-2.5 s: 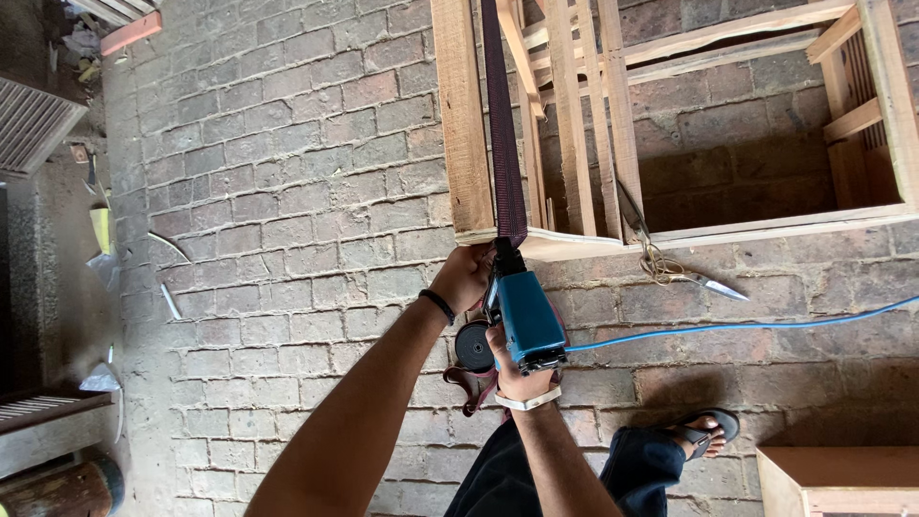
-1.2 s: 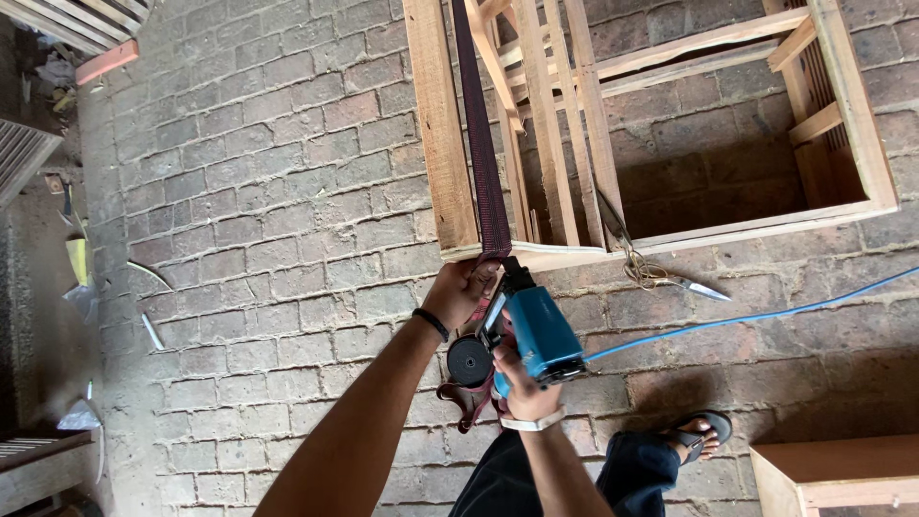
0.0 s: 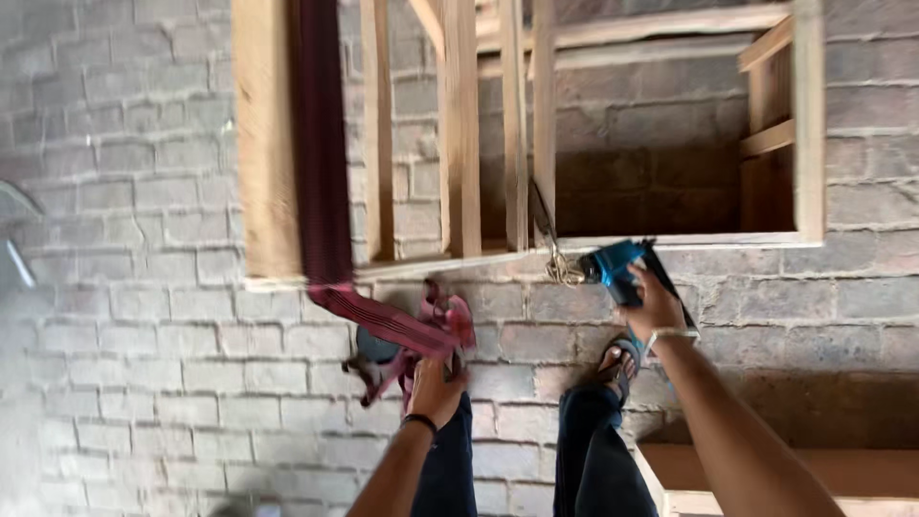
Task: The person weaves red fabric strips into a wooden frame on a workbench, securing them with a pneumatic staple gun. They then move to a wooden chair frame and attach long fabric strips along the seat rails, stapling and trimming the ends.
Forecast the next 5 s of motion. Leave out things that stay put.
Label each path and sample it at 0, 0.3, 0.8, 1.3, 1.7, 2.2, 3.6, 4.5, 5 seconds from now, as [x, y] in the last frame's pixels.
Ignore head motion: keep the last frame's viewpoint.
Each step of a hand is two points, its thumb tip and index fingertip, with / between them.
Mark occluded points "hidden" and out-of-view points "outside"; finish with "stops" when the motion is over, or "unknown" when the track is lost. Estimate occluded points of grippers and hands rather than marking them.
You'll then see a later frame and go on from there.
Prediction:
blue pneumatic staple gun: [629, 276] [619, 243] [591, 233] [595, 242] stops
large dark-bladed tailor's shears: [549, 237] [549, 237] [542, 268] [569, 324] [547, 346] [505, 295] [452, 376] [426, 417] [501, 381]
long red webbing strip: [424, 339] [411, 354] [411, 354] [411, 354] [411, 354] [421, 266] [463, 323] [481, 333] [479, 334]
left hand: [462, 369]/[446, 354] [547, 320]/[520, 304] [549, 296]/[546, 300] [610, 362]/[607, 351] [597, 393]/[578, 344] [343, 296]/[325, 283] [349, 379]/[311, 390] [363, 390]/[326, 397] [380, 385]/[361, 376]
right hand: [611, 314]/[628, 267] [607, 276]/[617, 234] [583, 261]/[588, 223] [614, 349]/[598, 346] [628, 399]/[569, 368] [581, 343]/[582, 317] [528, 421]/[560, 404] [516, 473]/[544, 443] [554, 438]/[576, 448]

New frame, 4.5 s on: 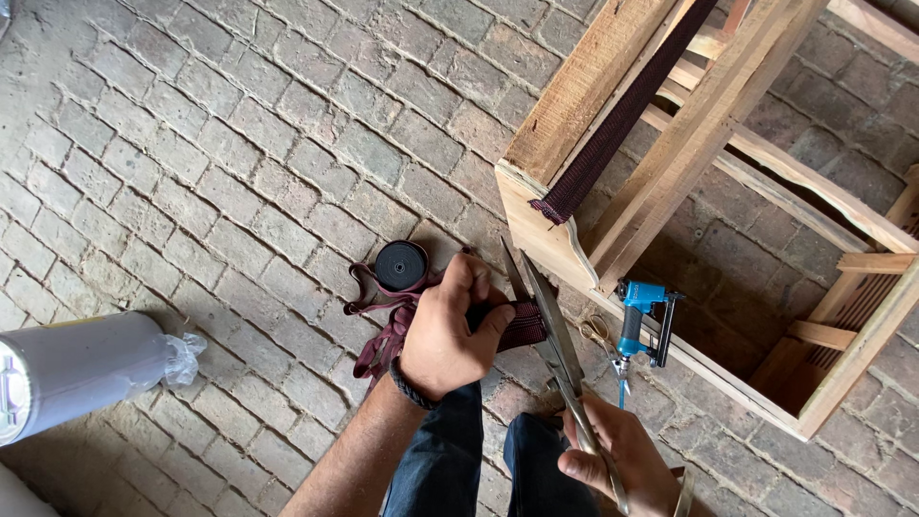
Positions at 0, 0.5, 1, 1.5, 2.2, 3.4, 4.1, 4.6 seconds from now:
blue pneumatic staple gun: [643, 316] [643, 316] [643, 316] [643, 316] [640, 320] [804, 452] outside hidden
large dark-bladed tailor's shears: [564, 371] [614, 383] [825, 489] [847, 438] [846, 417] [846, 417] [846, 417] hidden
long red webbing strip: [503, 322] [499, 321] [531, 379] [500, 362] [490, 381] [511, 285] [638, 111] outside
left hand: [504, 312]/[479, 296] [523, 317]/[517, 300] [667, 432]/[692, 424] [654, 411]/[669, 404] [633, 400]/[640, 392] [732, 362]/[734, 357] outside unknown
right hand: [572, 460]/[583, 450] [581, 451]/[589, 470] [719, 489]/[707, 508] [761, 422]/[757, 418] [659, 358]/[664, 347] [803, 496]/[793, 477] outside unknown

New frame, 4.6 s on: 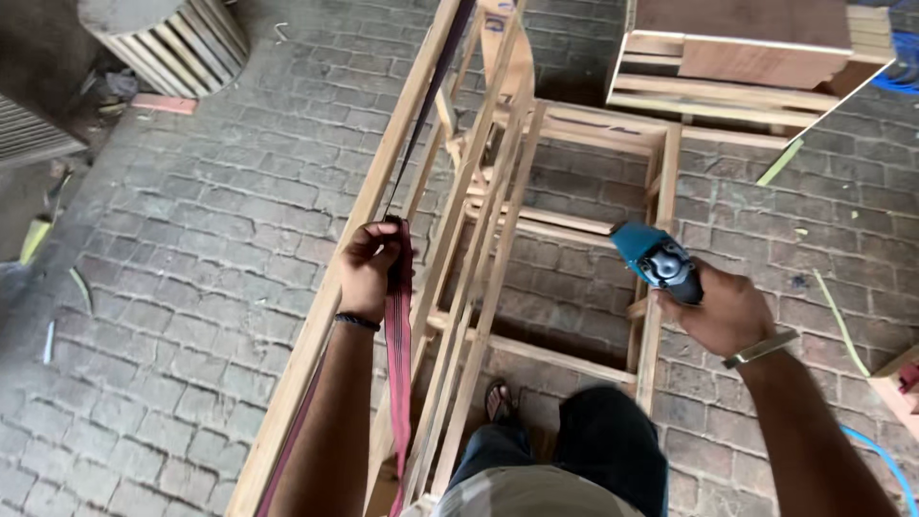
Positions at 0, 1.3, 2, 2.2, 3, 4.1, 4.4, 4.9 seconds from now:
blue pneumatic staple gun: [658, 263] outside outside outside outside stops
long red webbing strip: [398, 273] outside outside outside outside outside outside outside
left hand: [395, 247]/[395, 233] outside outside outside outside outside outside outside
right hand: [654, 299]/[672, 277] outside outside outside outside stops

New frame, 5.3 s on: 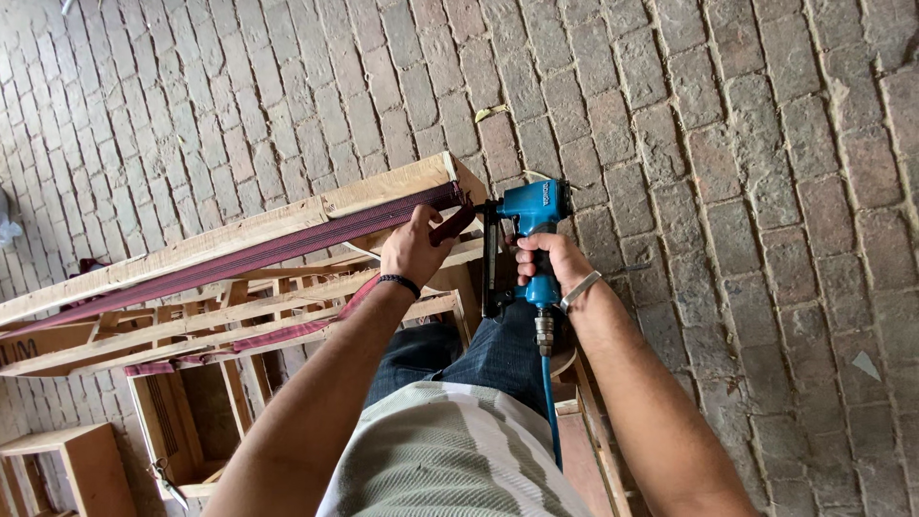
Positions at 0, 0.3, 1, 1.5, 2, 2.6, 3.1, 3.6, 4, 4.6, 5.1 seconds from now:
blue pneumatic staple gun: [528, 237] [515, 247] [128, 421] [25, 476] outside outside outside outside outside outside outside
long red webbing strip: [448, 227] [414, 279] [149, 460] [93, 504] [37, 465] outside outside outside outside outside outside
left hand: [450, 243]/[434, 225] [409, 312]/[399, 306] [156, 469]/[140, 465] outside/[86, 510] [31, 480]/[26, 476] outside outside outside outside outside outside
right hand: [521, 243]/[515, 242] [505, 261]/[490, 255] [136, 444]/[150, 432] [34, 494]/[45, 485] outside outside outside outside outside outside outside

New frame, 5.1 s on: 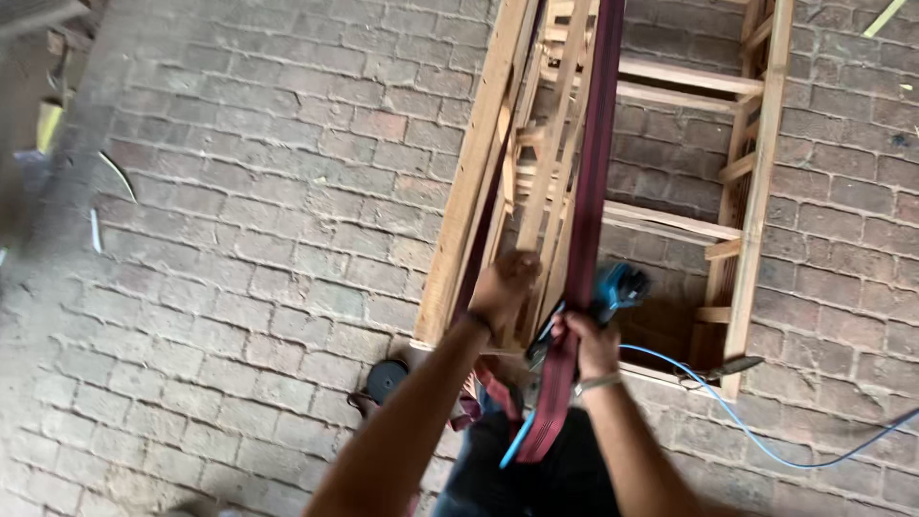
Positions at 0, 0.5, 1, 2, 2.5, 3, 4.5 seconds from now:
blue pneumatic staple gun: [603, 299] [558, 380] [509, 399] [492, 397] [508, 408] [506, 389] [470, 398]
long red webbing strip: [574, 302] [544, 343] [467, 356] [458, 383] [462, 372] [462, 360] [437, 344]
left hand: [542, 258]/[540, 253] [564, 270]/[574, 290] [475, 357]/[475, 368] [461, 382]/[460, 391] [461, 374]/[460, 381] [466, 358]/[467, 366] [437, 349]/[426, 353]
right hand: [574, 310]/[569, 307] [527, 394]/[522, 387] [482, 413]/[490, 408] [468, 401]/[468, 403] [487, 407]/[485, 404] [506, 385]/[505, 386] [450, 409]/[453, 387]

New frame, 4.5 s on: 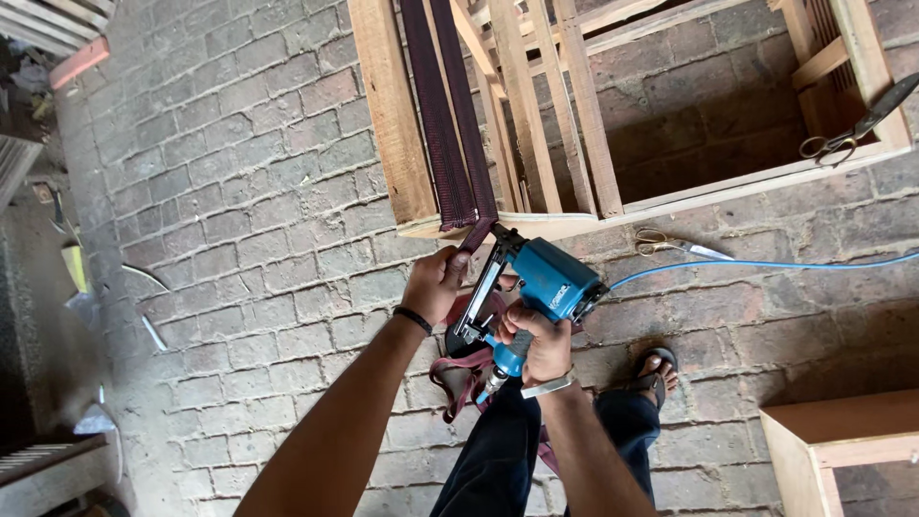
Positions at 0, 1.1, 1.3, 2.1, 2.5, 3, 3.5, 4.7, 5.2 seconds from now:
blue pneumatic staple gun: [536, 290] [510, 295] [511, 290] [524, 290] [577, 310] [754, 336] [719, 305] [752, 319] [752, 319]
large dark-bladed tailor's shears: [864, 125] [864, 125] [864, 125] [864, 125] [864, 125] [864, 125] [864, 125] [867, 128] [838, 143]
long red webbing strip: [467, 251] [457, 243] [457, 242] [457, 240] [466, 249] [560, 329] [584, 253] [562, 228] [563, 226]
left hand: [466, 255]/[461, 271] [455, 246]/[445, 265] [456, 246]/[447, 261] [455, 245]/[446, 264] [471, 247]/[469, 263] [606, 350]/[607, 344] [613, 245]/[614, 246] [595, 236]/[592, 231] [595, 234]/[585, 234]
right hand: [515, 315]/[508, 289] [479, 316]/[477, 293] [475, 316]/[474, 289] [484, 310]/[481, 290] [531, 329]/[541, 315] [709, 374]/[725, 328] [697, 334]/[702, 298] [818, 145]/[854, 159] [814, 163]/[809, 175]

